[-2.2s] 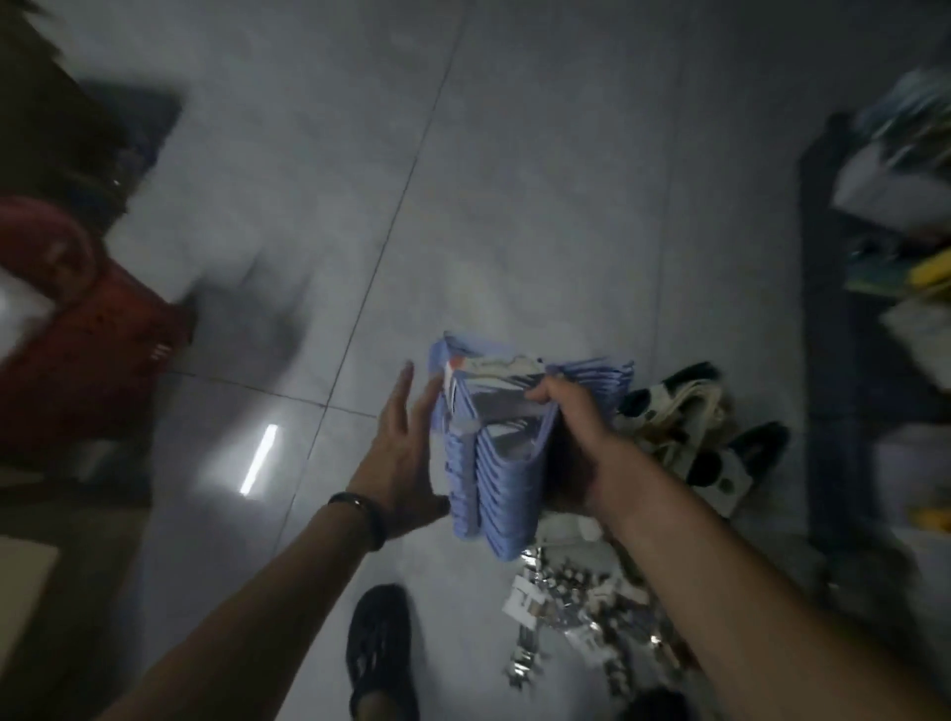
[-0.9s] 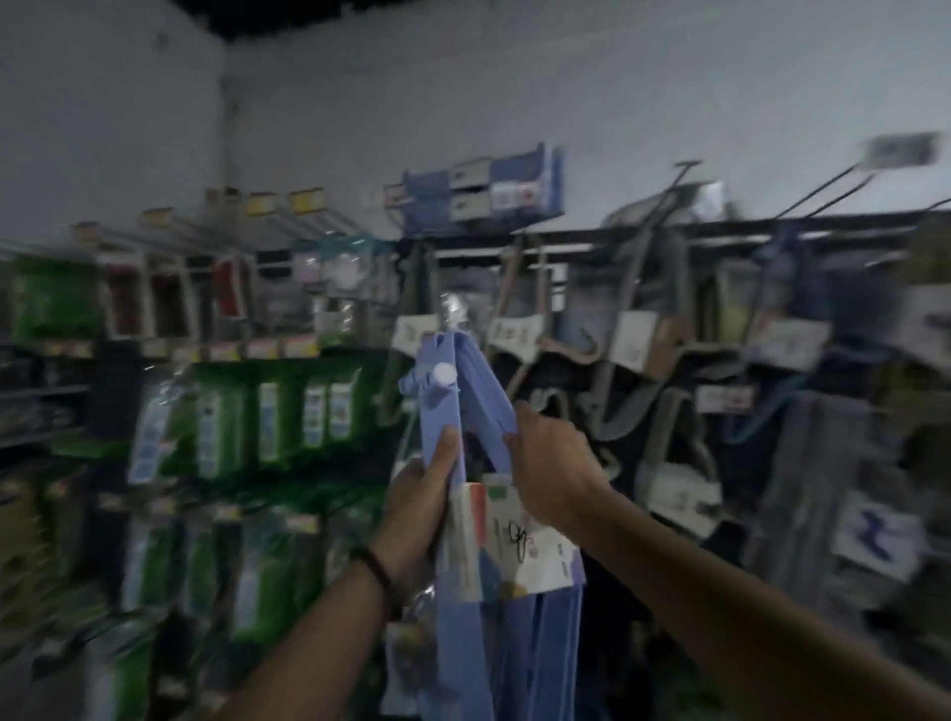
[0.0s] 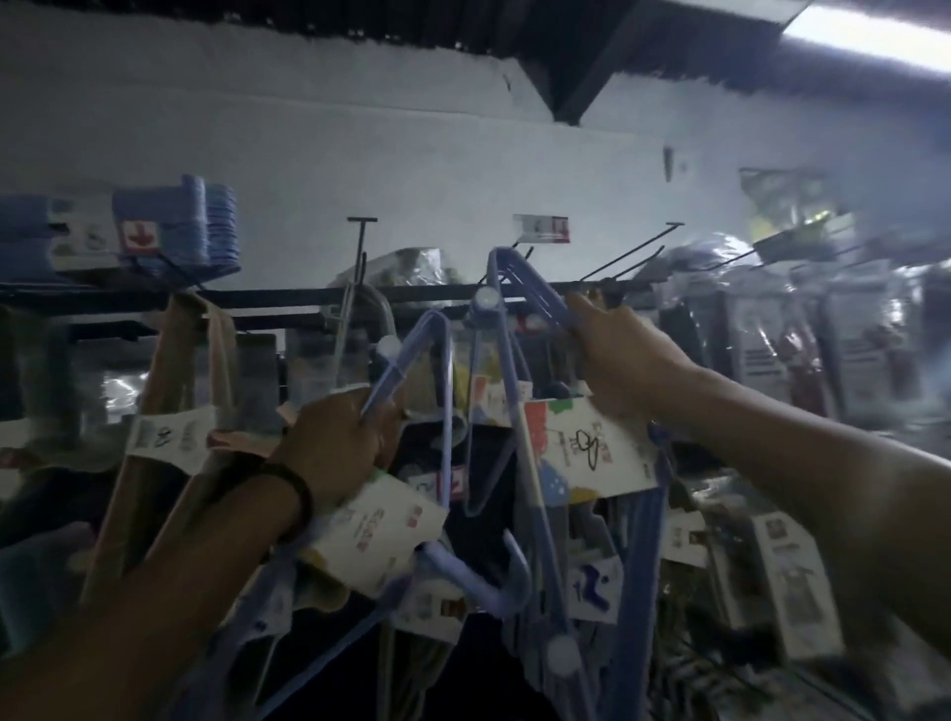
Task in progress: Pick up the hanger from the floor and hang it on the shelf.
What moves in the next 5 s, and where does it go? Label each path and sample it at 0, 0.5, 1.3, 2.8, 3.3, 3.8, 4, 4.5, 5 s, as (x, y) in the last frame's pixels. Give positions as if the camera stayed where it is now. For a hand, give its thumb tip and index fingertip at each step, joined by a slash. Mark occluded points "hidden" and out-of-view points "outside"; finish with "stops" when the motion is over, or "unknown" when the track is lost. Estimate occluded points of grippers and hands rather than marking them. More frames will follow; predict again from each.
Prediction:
blue hanger pack: (582, 461) (561, 400) (526, 388) (538, 403) (538, 403) (538, 403) (538, 403) hidden hidden
blue hanger pack: (374, 535) (436, 488) (482, 451) (552, 375) (527, 397) (525, 399) (530, 408) hidden hidden
left hand: (389, 394)/(387, 430) (475, 372)/(465, 402) (492, 355)/(496, 359) (550, 396)/(530, 310) (501, 401)/(510, 342) (528, 407)/(520, 360) (492, 420)/(472, 382) unknown
right hand: (576, 353)/(570, 321) (565, 339)/(562, 311) (536, 330)/(540, 311) (574, 304)/(571, 287) (539, 336)/(541, 322) (532, 350)/(546, 306) (488, 377)/(489, 371) outside unknown

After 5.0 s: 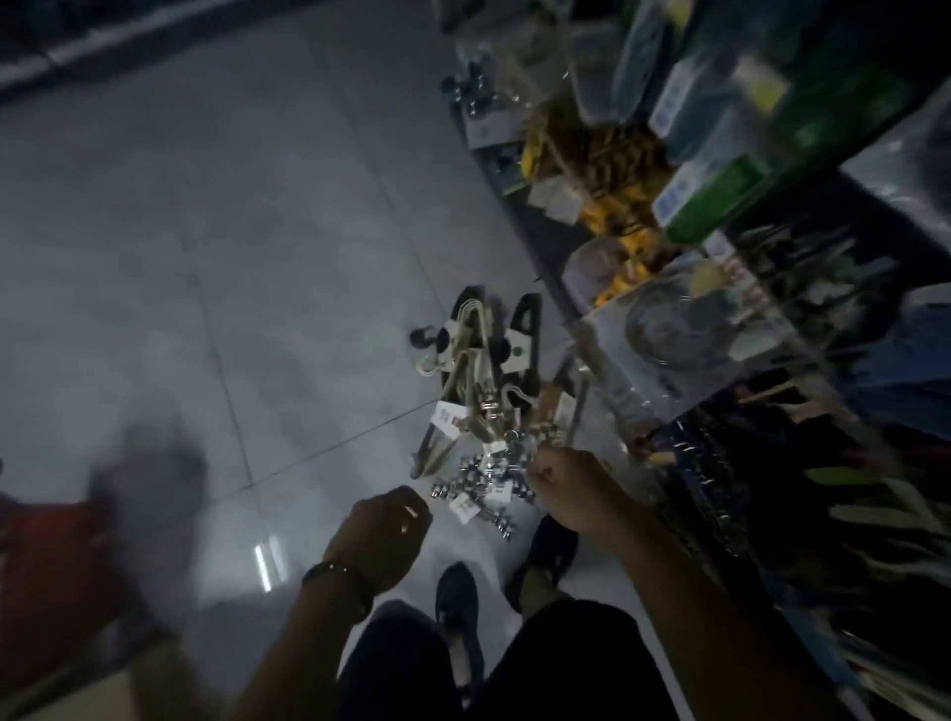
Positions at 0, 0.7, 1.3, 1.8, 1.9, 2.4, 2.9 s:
pale green hanger pack: (449, 416) (449, 416) (421, 417) (405, 432) (403, 432) (399, 417) (399, 417)
cream hanger pack with brown sleeve: (473, 349) (473, 349) (473, 349) (465, 364) (462, 365) (465, 363) (445, 362)
left hand: (426, 516)/(425, 520) (430, 428)/(423, 422) (416, 436)/(421, 424) (404, 444)/(403, 444) (405, 437)/(396, 443) (445, 370)/(449, 373) (449, 365)/(461, 376)
right hand: (533, 474)/(553, 492) (486, 431)/(496, 422) (461, 402)/(465, 406) (449, 403)/(456, 408) (448, 401)/(455, 407) (458, 385)/(462, 388) (443, 381)/(441, 384)

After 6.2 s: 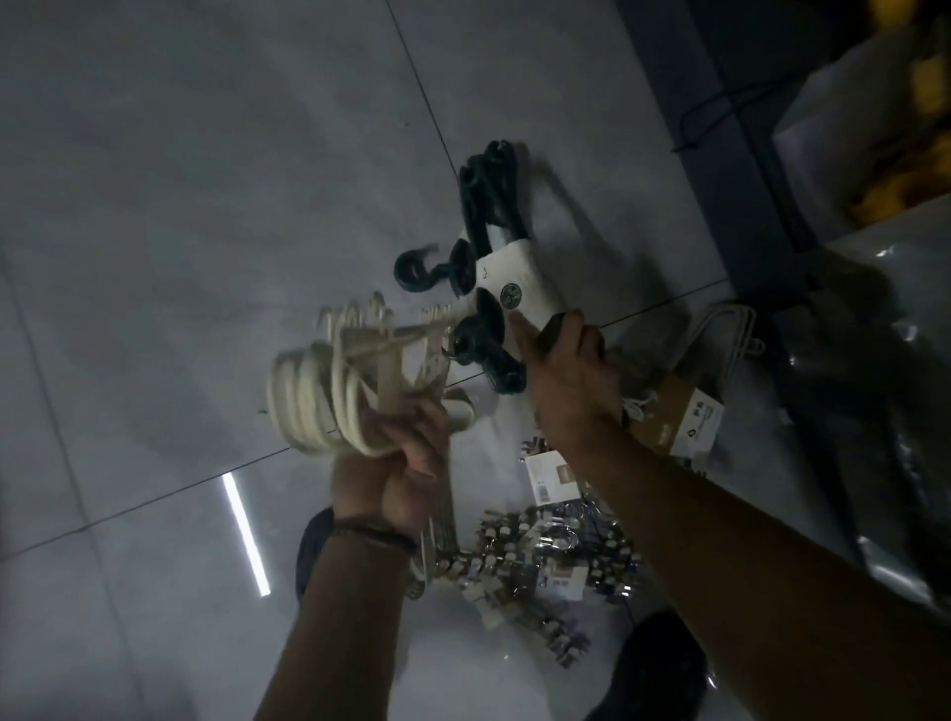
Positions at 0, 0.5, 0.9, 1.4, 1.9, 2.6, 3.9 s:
pale green hanger pack: (431, 483) (431, 483) (431, 483) (431, 483) (431, 483) (431, 483) (330, 481)
cream hanger pack with brown sleeve: hidden (391, 339) (398, 363) (408, 396) (378, 399) (275, 418) (373, 473)
dark teal hanger pack: (513, 293) (516, 309) (564, 309) (618, 322) stops
right hand: (549, 397)/(530, 317) (587, 408)/(544, 320) (607, 416)/(595, 311) (516, 362)/(536, 342) (406, 426)/(416, 293) (371, 355)/(381, 376) (455, 316)/(486, 288)

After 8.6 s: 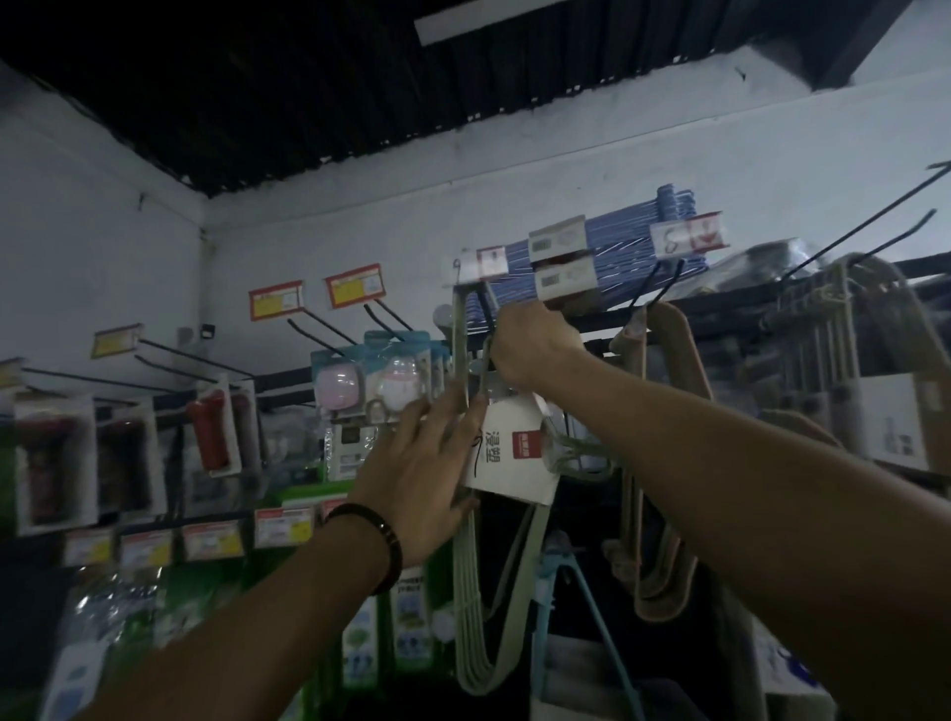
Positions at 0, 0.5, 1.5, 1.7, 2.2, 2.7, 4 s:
pale green hanger pack: (505, 458) (502, 468) (484, 494) stops
left hand: (475, 494)/(478, 388) (476, 534)/(477, 464) outside unknown
right hand: (508, 346)/(512, 339) (520, 411)/(515, 400) outside unknown

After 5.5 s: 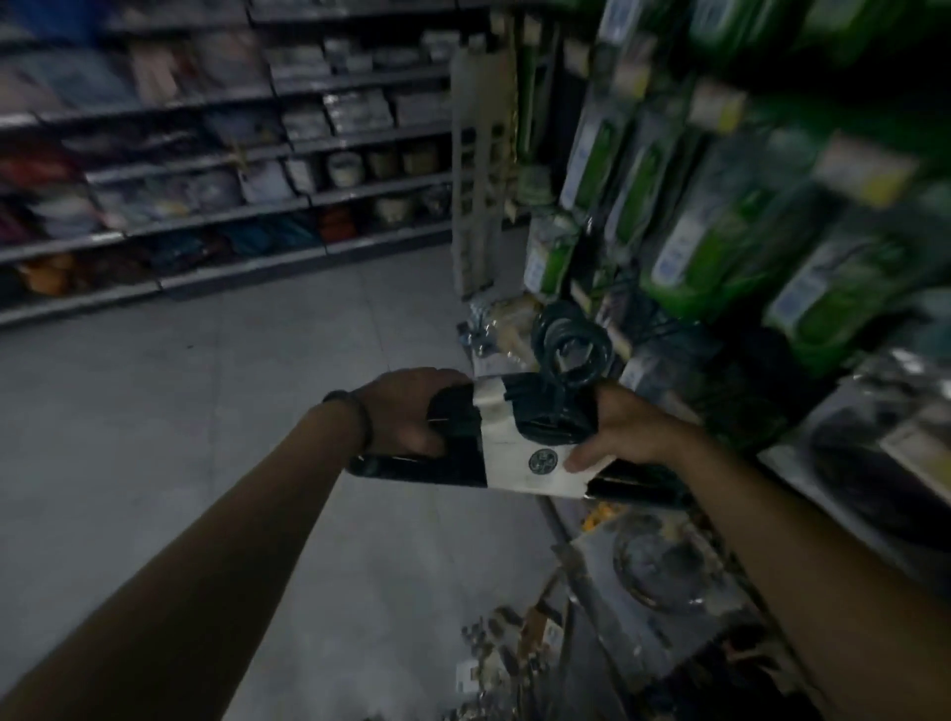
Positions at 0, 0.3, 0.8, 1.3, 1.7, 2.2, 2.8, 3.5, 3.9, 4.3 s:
dark teal hanger pack marked 10.5: (513, 404) (663, 391) outside hidden hidden hidden hidden hidden hidden hidden
dark teal hanger pack: (535, 449) (731, 463) hidden hidden hidden hidden hidden hidden hidden hidden
left hand: (445, 450)/(471, 392) (580, 385)/(483, 325) unknown
right hand: (561, 473)/(554, 416) (700, 474)/(740, 394) unknown

